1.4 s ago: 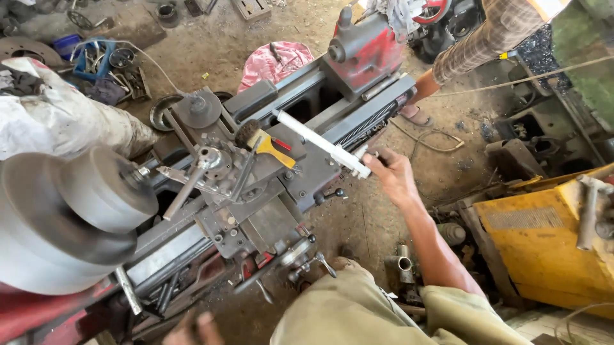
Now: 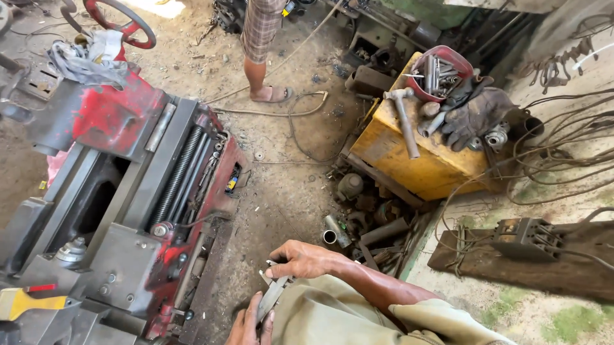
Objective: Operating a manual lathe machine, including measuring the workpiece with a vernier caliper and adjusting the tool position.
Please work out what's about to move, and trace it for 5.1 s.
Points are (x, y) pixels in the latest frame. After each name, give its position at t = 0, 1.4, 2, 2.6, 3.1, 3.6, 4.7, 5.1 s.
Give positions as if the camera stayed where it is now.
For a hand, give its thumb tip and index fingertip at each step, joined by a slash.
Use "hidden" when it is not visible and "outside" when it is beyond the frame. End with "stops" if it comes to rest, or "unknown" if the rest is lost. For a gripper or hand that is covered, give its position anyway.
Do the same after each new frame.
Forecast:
steel vernier caliper: (272, 295) outside outside outside outside outside outside outside
left hand: (272, 314)/(259, 292) outside outside outside outside outside outside outside
right hand: (265, 274)/(287, 272) outside (92, 344)/(109, 336) outside outside outside outside outside

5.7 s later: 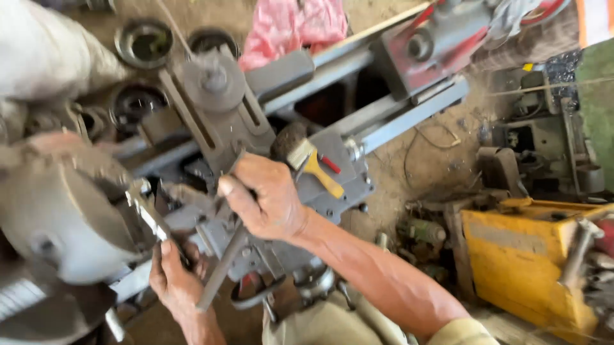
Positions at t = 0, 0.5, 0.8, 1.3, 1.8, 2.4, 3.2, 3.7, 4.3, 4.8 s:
left hand: (166, 244)/(185, 244) (160, 251)/(183, 245) (171, 243)/(167, 246) (160, 248)/(183, 240) (159, 244)/(182, 237) (160, 243)/(183, 237) (162, 239)/(183, 241) (160, 239)/(185, 248) (159, 240)/(184, 241) (168, 234)/(192, 238)
right hand: (224, 181)/(230, 197) (223, 189)/(226, 205) (215, 185)/(228, 202) (219, 187)/(225, 202) (221, 184)/(223, 199) (223, 185)/(225, 200) (214, 187)/(215, 200) (222, 192)/(225, 206) (218, 188)/(219, 204) (224, 181)/(225, 197)

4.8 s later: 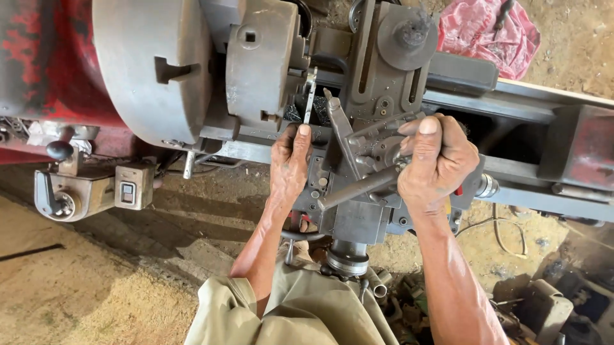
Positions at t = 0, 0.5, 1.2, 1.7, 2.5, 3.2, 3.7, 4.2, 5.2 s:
steel vernier caliper: (309, 102) (311, 101) (356, 131) (362, 129) (348, 126) (292, 190) (346, 254) (406, 295) (424, 338)
small round metal part: hidden hidden hidden hidden hidden hidden hidden (432, 254) (447, 318)
left hand: (304, 129)/(312, 146) (305, 128)/(314, 145) (338, 149)/(332, 136) (336, 147)/(332, 133) (325, 151)/(322, 140) (290, 214)/(284, 223) (345, 281)/(332, 270) (405, 327)/(387, 304) outside/(407, 344)
right hand: (430, 119)/(405, 133) (431, 118)/(409, 138) (424, 120)/(405, 131) (418, 118)/(406, 137) (418, 117)/(402, 138) (441, 130)/(430, 116) (429, 212)/(442, 209) (435, 244)/(432, 239) (453, 305)/(441, 301)

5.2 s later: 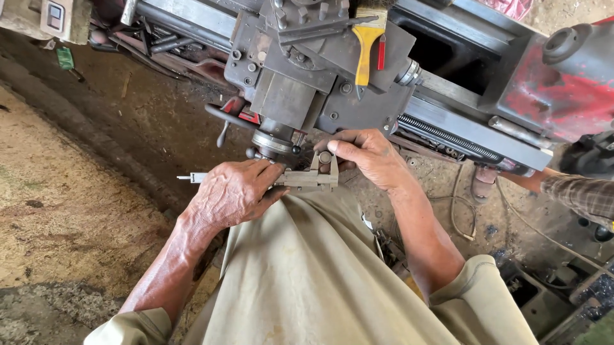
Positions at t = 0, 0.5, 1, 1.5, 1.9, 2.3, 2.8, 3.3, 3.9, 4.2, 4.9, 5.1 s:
steel vernier caliper: (302, 178) (303, 182) (308, 181) (314, 174) (310, 171) (287, 103) (278, 90) stops
small round metal part: (325, 157) (325, 164) (331, 164) (338, 157) (338, 138) (368, 97) hidden hidden hidden hidden hidden hidden
left hand: (286, 190)/(281, 172) (286, 193)/(286, 173) (290, 191)/(292, 172) (298, 184)/(298, 164) (299, 180)/(300, 159) (281, 111)/(285, 98) (205, 39)/(200, 49) outside (91, 24)/(69, 11) (237, 119)/(204, 85) (240, 109)/(241, 130) (226, 117)/(219, 123)
right hand: (333, 143)/(324, 141) (330, 162)/(322, 152) (336, 164)/(329, 154) (343, 157)/(335, 146) (338, 139)/(335, 127) (364, 95)/(370, 93) (355, 115)/(360, 125) (296, 146)/(302, 157) (265, 130)/(297, 142) (261, 128)/(298, 136) (262, 131)/(298, 135) (260, 134)/(303, 138)

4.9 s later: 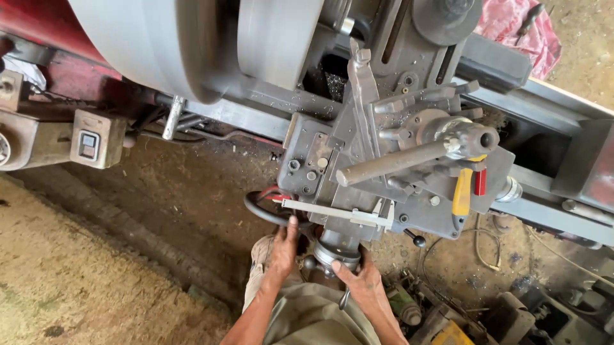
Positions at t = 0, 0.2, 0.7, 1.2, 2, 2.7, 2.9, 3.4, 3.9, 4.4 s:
left hand: (293, 219)/(284, 226) (272, 221)/(259, 220) (266, 207)/(240, 203) (263, 207)/(238, 201) (261, 201)/(245, 199) (259, 217)/(255, 203) (269, 213)/(262, 213) (255, 200)/(252, 201) (257, 202)/(253, 204) (257, 201)/(257, 205)
right hand: (334, 263)/(360, 244) (332, 265)/(364, 245) (330, 268)/(362, 246) (331, 267)/(351, 247) stops

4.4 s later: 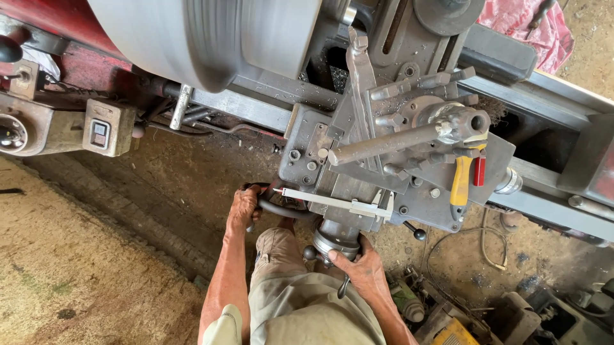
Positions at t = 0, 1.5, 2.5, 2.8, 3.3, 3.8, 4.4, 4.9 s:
left hand: (259, 188)/(258, 192) (280, 200)/(274, 199) (260, 192)/(246, 187) (259, 200)/(261, 194) (262, 202)/(260, 195) (257, 189)/(258, 190) (248, 191)/(259, 195) (290, 203)/(291, 193)
right hand: (330, 252)/(349, 235) (333, 254)/(346, 236) (333, 253)/(344, 235) (333, 254)/(344, 234) (333, 253)/(345, 235) (333, 254)/(344, 235) (342, 257)/(365, 235) (367, 259)/(377, 248)

